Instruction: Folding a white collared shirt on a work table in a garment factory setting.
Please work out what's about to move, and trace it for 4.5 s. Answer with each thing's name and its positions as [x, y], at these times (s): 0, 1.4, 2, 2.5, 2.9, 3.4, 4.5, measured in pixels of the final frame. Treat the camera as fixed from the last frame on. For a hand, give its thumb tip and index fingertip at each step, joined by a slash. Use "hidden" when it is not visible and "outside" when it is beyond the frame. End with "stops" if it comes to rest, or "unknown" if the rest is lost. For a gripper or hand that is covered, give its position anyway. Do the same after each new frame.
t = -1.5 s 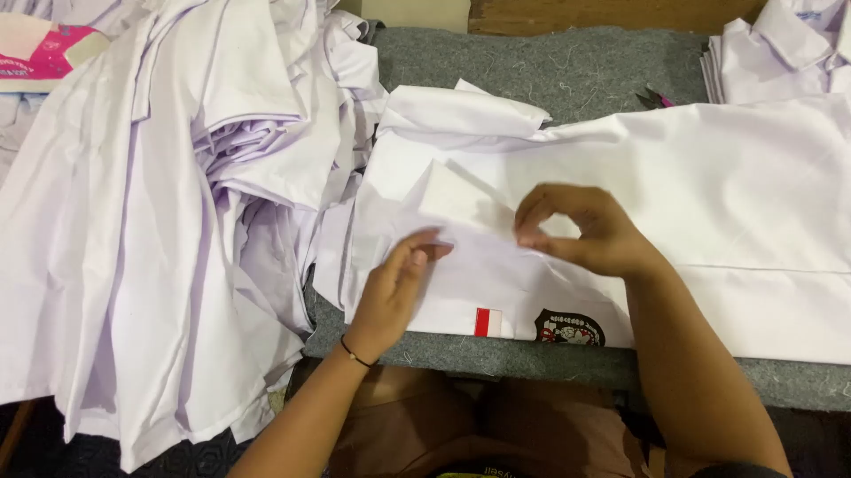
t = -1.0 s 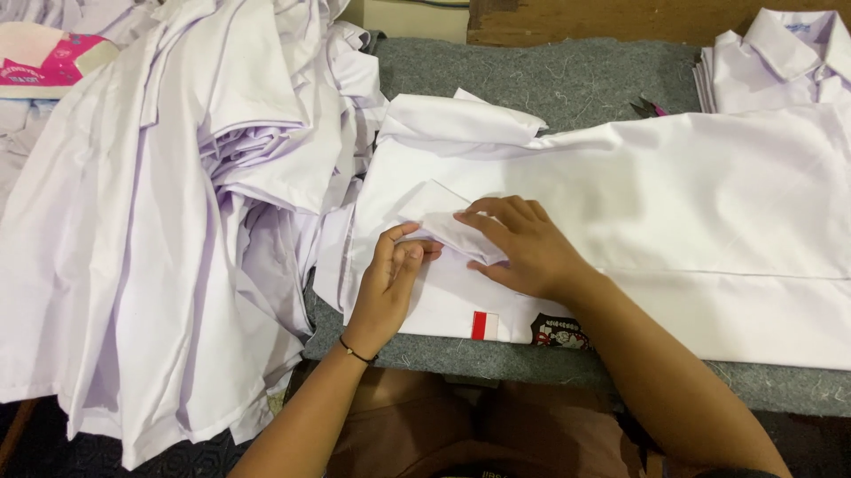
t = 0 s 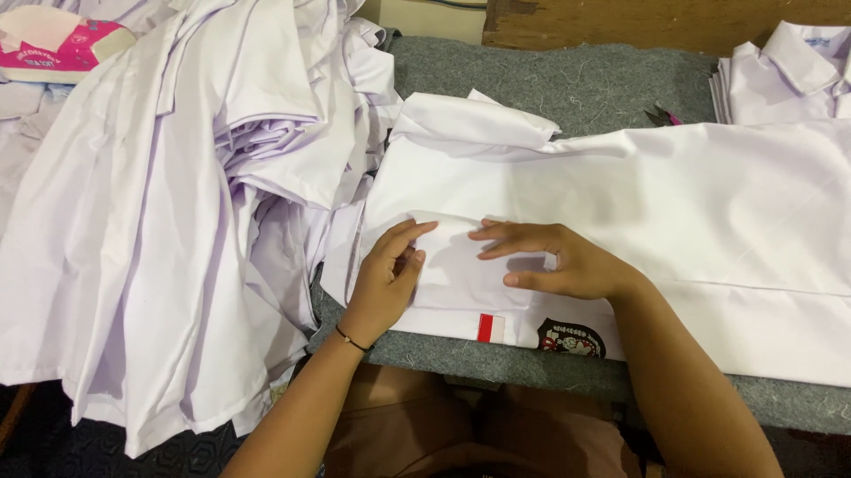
left hand: [420, 252]/[433, 225] [382, 253]/[407, 209] [392, 263]/[428, 236] [388, 262]/[426, 233] [388, 264]/[425, 233] [390, 263]/[427, 233] [482, 270]/[473, 228]

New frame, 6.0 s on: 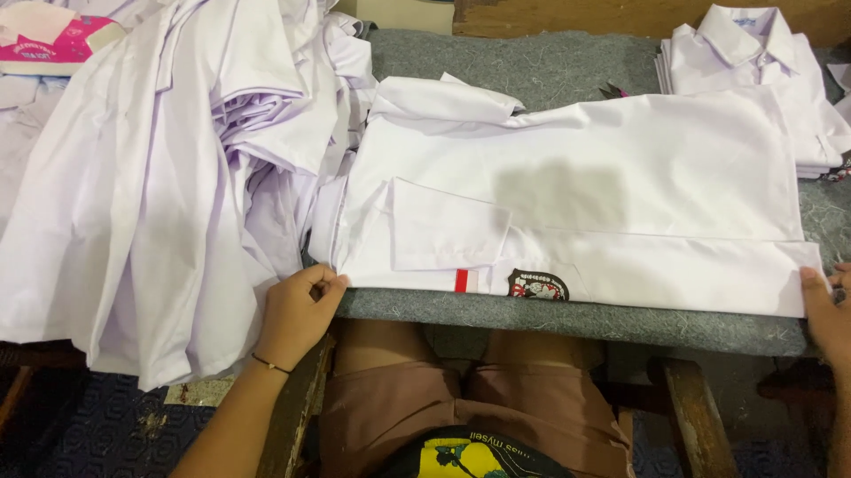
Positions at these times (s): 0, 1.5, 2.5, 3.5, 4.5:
white collared shirt with badge and flag patch: [572, 199] [548, 212] [545, 214] [558, 212] [541, 217]
left hand: [344, 279]/[331, 305] [367, 219]/[345, 213] [348, 237]/[333, 239] [466, 266]/[458, 221] [378, 121]/[349, 110]
right hand: [808, 269]/[830, 276] [777, 264]/[787, 265] [765, 252]/[774, 255] [613, 290]/[618, 237] [705, 118]/[696, 90]

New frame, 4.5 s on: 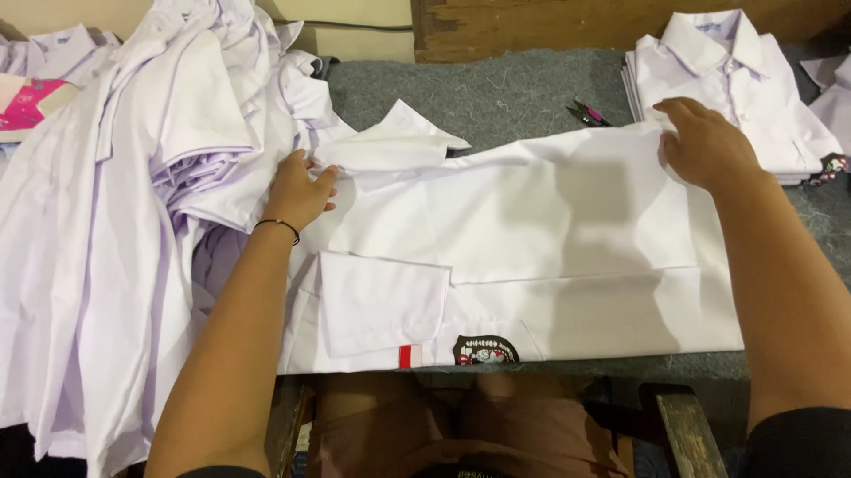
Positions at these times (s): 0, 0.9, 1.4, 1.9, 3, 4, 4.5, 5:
white collared shirt with badge and flag patch: [512, 250] [529, 281] [527, 279] [529, 285] [523, 276] stops
left hand: [335, 165]/[307, 154] [314, 251]/[315, 230] [313, 287]/[319, 249] [430, 279]/[434, 244] [419, 295]/[428, 271] [422, 296]/[431, 273] [424, 294]/[432, 271] [434, 294]/[450, 264]
right hand: [671, 136]/[661, 107] [730, 236]/[733, 233] [729, 265]/[713, 256] [505, 288]/[495, 262] [623, 230]/[649, 197] [736, 225]/[755, 199] [581, 276]/[571, 243] [609, 279]/[604, 268]

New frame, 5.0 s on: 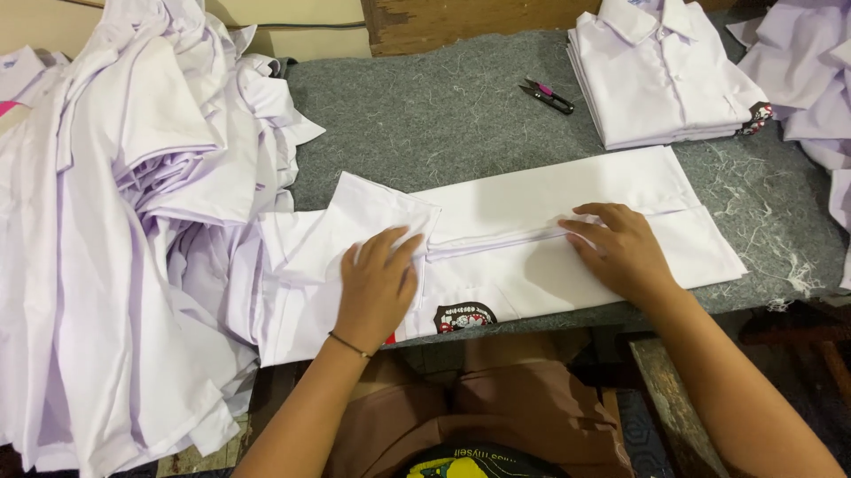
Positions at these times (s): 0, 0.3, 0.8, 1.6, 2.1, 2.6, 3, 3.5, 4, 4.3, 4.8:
left hand: [408, 267]/[421, 238] [444, 255]/[457, 241] [468, 257]/[475, 243] [514, 263]/[518, 240] [517, 263]/[522, 237] [518, 265]/[523, 239] [516, 267]/[524, 239] [520, 265]/[523, 239] [518, 265]/[522, 238] [513, 262]/[516, 238] [459, 255]/[469, 230]
right hand: [571, 236]/[565, 227] [563, 235]/[562, 230] [588, 234]/[588, 227] [590, 237]/[589, 200] [622, 195]/[631, 166] [616, 194]/[622, 160] [676, 175]/[694, 146] [586, 231]/[590, 191] [653, 201]/[676, 169] [510, 252]/[504, 217] [597, 229]/[605, 198]

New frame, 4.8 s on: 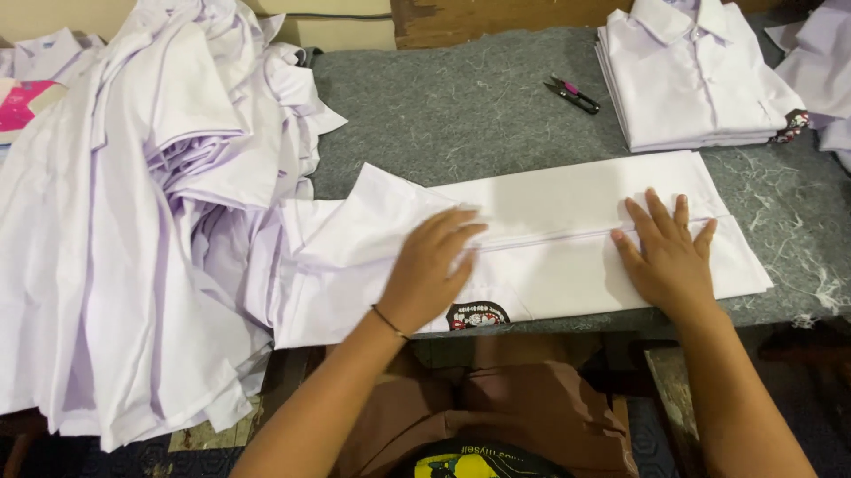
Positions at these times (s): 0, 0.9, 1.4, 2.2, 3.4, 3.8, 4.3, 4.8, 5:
white collared shirt with badge and flag patch: [516, 247] [509, 248] [507, 245] [509, 248] [490, 254] stops
left hand: [475, 252]/[486, 227] [454, 275]/[447, 238] [452, 274]/[446, 237] [452, 274]/[448, 238] [305, 314]/[339, 283] [325, 318]/[348, 300] [314, 316]/[339, 313] [422, 470]/[474, 431] [417, 356]/[434, 324]
right hand: [617, 234]/[627, 202] [453, 235]/[440, 220] [453, 223]/[454, 227] [474, 202]/[455, 179] [433, 318]/[414, 310] [448, 333]/[431, 328] [450, 345]/[446, 340] [462, 296]/[442, 280] [461, 297]/[443, 282]

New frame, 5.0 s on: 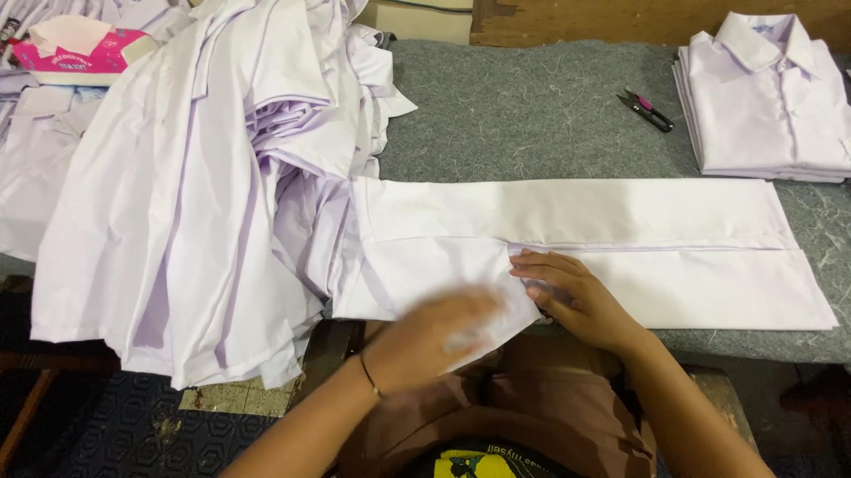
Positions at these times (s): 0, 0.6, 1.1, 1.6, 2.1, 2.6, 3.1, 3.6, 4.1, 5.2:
left hand: [488, 341]/[507, 313] [498, 332]/[511, 294] [520, 382]/[538, 353] [515, 370]/[534, 351] [501, 340]/[512, 312] [401, 209]/[382, 185] [355, 199]/[366, 179] [352, 195]/[367, 182] [357, 187]/[366, 181] [372, 205]/[383, 190]
right hand: [531, 292]/[512, 275] [530, 298]/[513, 274] [530, 296]/[513, 274] [532, 293]/[514, 275] [535, 291]/[520, 277] [589, 230]/[586, 210] [648, 216]/[648, 190] [739, 196]/[752, 183] [756, 188]/[767, 188] [736, 191]/[741, 180]

